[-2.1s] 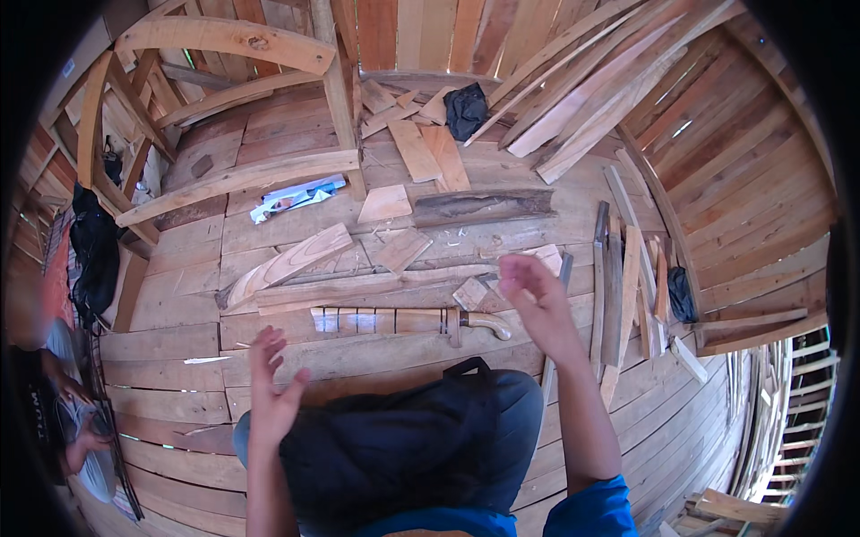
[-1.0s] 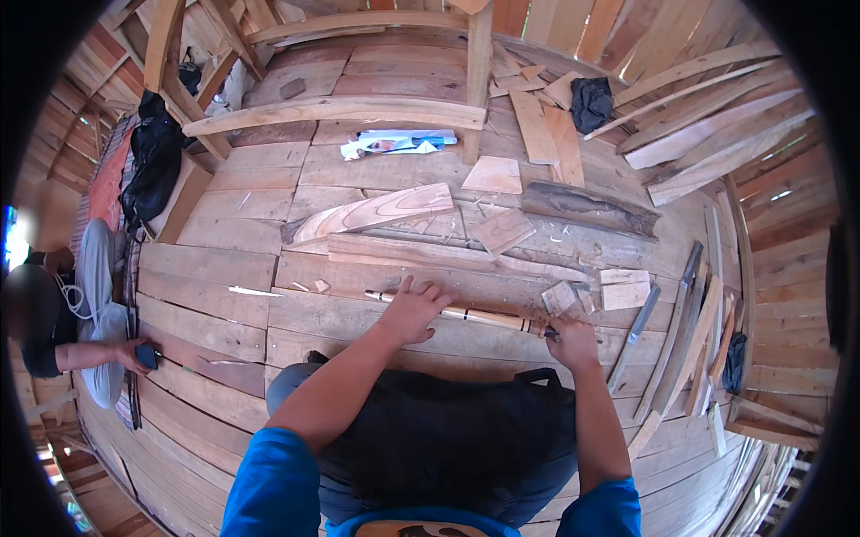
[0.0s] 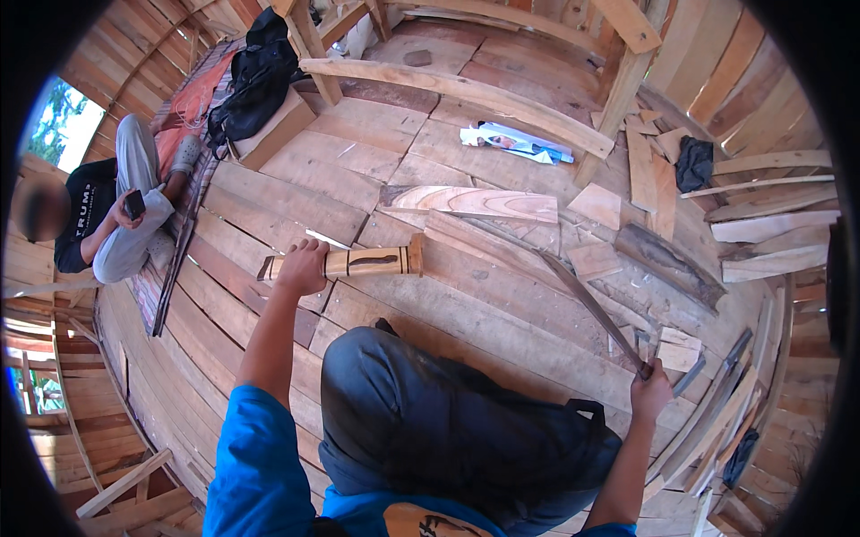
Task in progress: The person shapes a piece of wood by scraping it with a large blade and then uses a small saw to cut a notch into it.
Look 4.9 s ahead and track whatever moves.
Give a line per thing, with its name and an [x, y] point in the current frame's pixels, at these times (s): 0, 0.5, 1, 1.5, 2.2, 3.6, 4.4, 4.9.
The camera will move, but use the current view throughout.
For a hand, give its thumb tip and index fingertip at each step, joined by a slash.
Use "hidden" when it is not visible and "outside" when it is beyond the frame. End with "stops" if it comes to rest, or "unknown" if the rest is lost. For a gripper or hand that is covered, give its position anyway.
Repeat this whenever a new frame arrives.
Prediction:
machete with wooden handle: [575, 287] [605, 292] [620, 290] [636, 294] [583, 286] [394, 364] [451, 289] [389, 345]
banded wooden sheath: [344, 263] [349, 282] stops
long tapered wooden plank: [524, 263] [524, 263] [524, 263] [522, 277] [493, 253] [443, 311] [455, 324] [447, 326]
left hand: [320, 272]/[326, 252] [329, 298]/[332, 268] [452, 255]/[468, 222] [475, 269]/[481, 254] [361, 344]/[355, 317] [337, 429]/[336, 407] stops
right hand: [643, 371]/[649, 366] [642, 367]/[650, 365] [644, 362]/[651, 362] [646, 363]/[654, 364] [618, 370]/[627, 371] [492, 404]/[501, 395] [533, 370]/[542, 366] [500, 361]/[505, 348]

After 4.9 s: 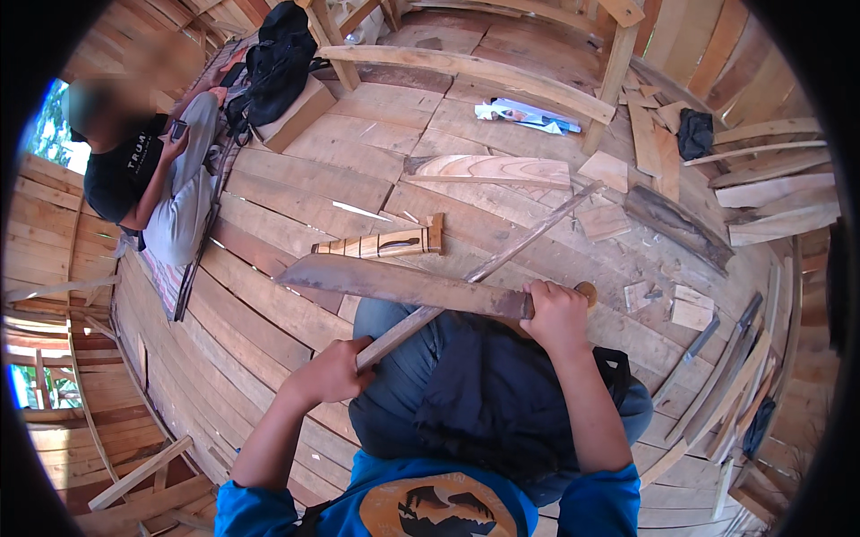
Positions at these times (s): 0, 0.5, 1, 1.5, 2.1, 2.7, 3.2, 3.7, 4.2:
machete with wooden handle: [423, 289] [407, 276] [498, 228] [522, 202] [491, 246] [734, 302] [583, 374] [549, 288] [700, 291]
long tapered wooden plank: [476, 275] [473, 276] [471, 277] [473, 272] [477, 271] [536, 284] [618, 344] [612, 322] [589, 341]
left hand: [371, 377]/[374, 356] [376, 375]/[377, 354] [381, 374]/[379, 356] [375, 377]/[375, 358] [366, 377]/[367, 364] [379, 391]/[375, 375] [465, 447]/[453, 418] [478, 393]/[468, 372] [457, 384]/[460, 365]
right hand: [527, 307]/[531, 292] [509, 325]/[516, 317] [567, 309]/[574, 306] [584, 281]/[590, 277] [579, 290]/[587, 285] [694, 374]/[683, 395] [599, 423]/[629, 405] [589, 373]/[606, 367] [680, 383]/[682, 389]

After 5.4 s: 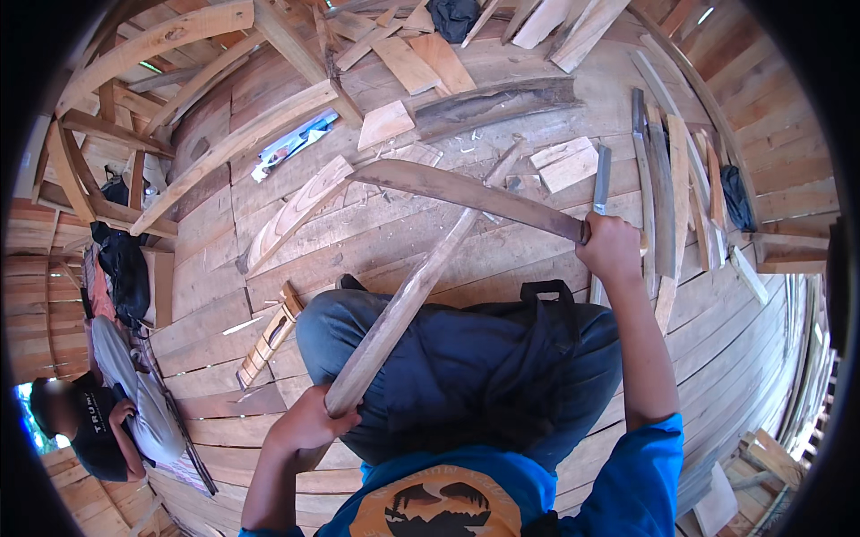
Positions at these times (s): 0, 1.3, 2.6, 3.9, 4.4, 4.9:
machete with wooden handle: [486, 199] [503, 186] [542, 120] [545, 135] [550, 153] [372, 247]
long tapered wooden plank: [422, 282] [417, 291] [414, 268] [422, 270] [405, 248] [395, 258]
left hand: [355, 421]/[355, 410] [362, 420]/[341, 398] [356, 389]/[323, 385] [361, 402]/[342, 394] [358, 401]/[339, 391] [363, 400]/[336, 386]
right hand: [580, 234]/[586, 237] [548, 287]/[572, 303] [589, 207]/[614, 227] [584, 213]/[600, 238] [566, 224]/[555, 262] [471, 306]/[507, 302]

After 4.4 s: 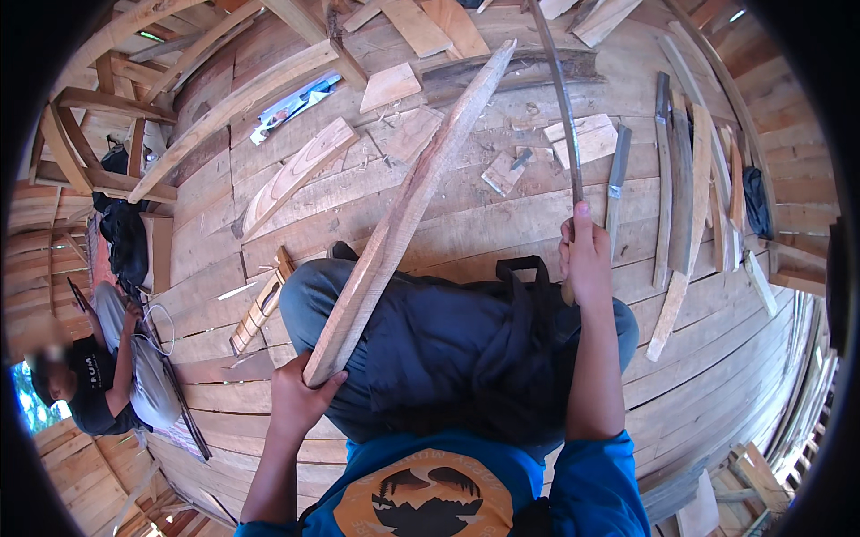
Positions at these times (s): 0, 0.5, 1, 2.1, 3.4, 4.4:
machete with wooden handle: [567, 124] [363, 213] [398, 190] [508, 163] [549, 166] [467, 229]
long tapered wooden plank: [403, 215] [392, 226] [379, 240] [410, 267] [424, 254] [426, 273]
left hand: [344, 375]/[325, 363] [349, 373]/[323, 358] [354, 371]/[323, 356] [338, 384]/[323, 375] [321, 388]/[306, 369] [315, 390]/[301, 371]
right hand: [580, 202]/[564, 242] [467, 283]/[507, 281] [484, 221]/[525, 221] [519, 266]/[528, 277] [523, 316]/[534, 326] [495, 359]/[509, 359]

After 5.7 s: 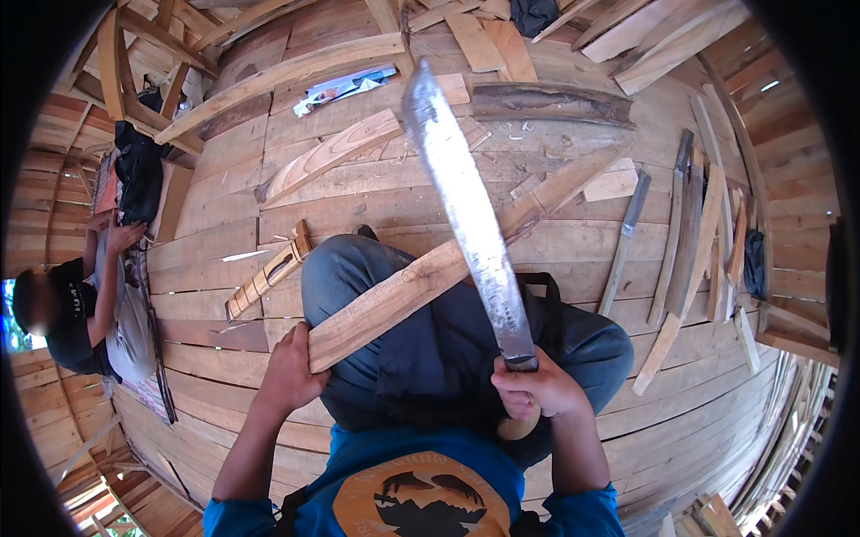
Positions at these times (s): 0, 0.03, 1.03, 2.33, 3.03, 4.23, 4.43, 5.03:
machete with wooden handle: [481, 239] [494, 236] [587, 250] [514, 184] [524, 161] [532, 166] [531, 168] [517, 190]
long tapered wooden plank: [443, 266] [443, 267] [339, 244] [548, 275] hidden [638, 440] [662, 435] [644, 413]
left hand: [321, 367]/[309, 341] [321, 368]/[309, 341] [286, 272]/[293, 226] [348, 112]/outside unknown
right hand: [482, 386]/[498, 389] [484, 378]/[499, 382] [537, 355]/[544, 365] [535, 337]/[498, 361] [556, 332]/[521, 355] [576, 343]/[549, 371] [568, 362]/[541, 381] [560, 357]/[538, 377]

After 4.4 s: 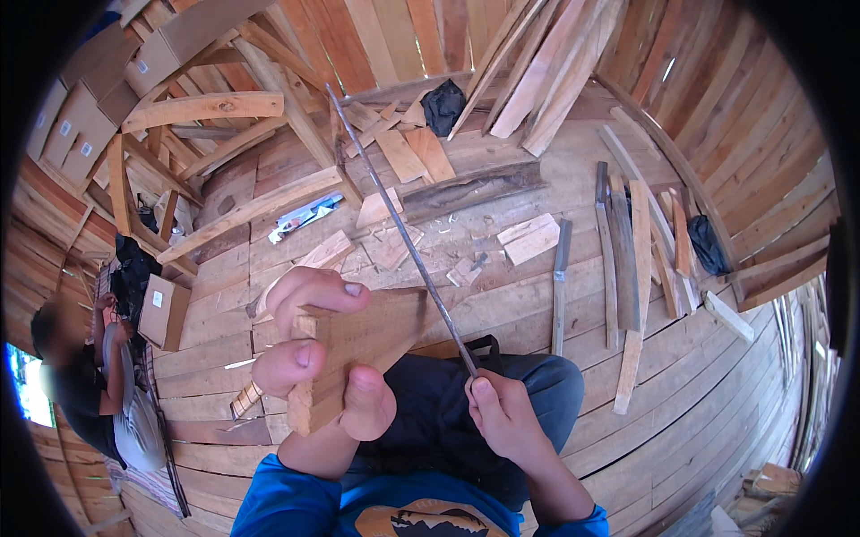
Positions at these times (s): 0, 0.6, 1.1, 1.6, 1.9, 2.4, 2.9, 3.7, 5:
machete with wooden handle: [411, 252] [408, 270] [399, 289] [363, 314] [396, 300] [371, 299] [380, 310] [368, 314] [366, 302]
long tapered wooden plank: [374, 330] [410, 344] [409, 343] [404, 356] [409, 350] [407, 353] [408, 355] [393, 353] [387, 352]
left hand: [377, 374]/[305, 350] [368, 425]/[281, 408] [353, 435]/[256, 439] [336, 468]/[264, 465] [343, 469]/[271, 476] [332, 475]/[266, 483] [335, 478]/[275, 493] [313, 471]/[253, 460] [313, 460]/[251, 399]
right hand: [473, 378]/[469, 404] [469, 377]/[470, 404] [463, 392]/[466, 413] [461, 401]/[471, 419] [460, 406]/[468, 424] [455, 400]/[462, 421] [455, 396]/[477, 407] [454, 394]/[478, 407] [447, 395]/[464, 410]

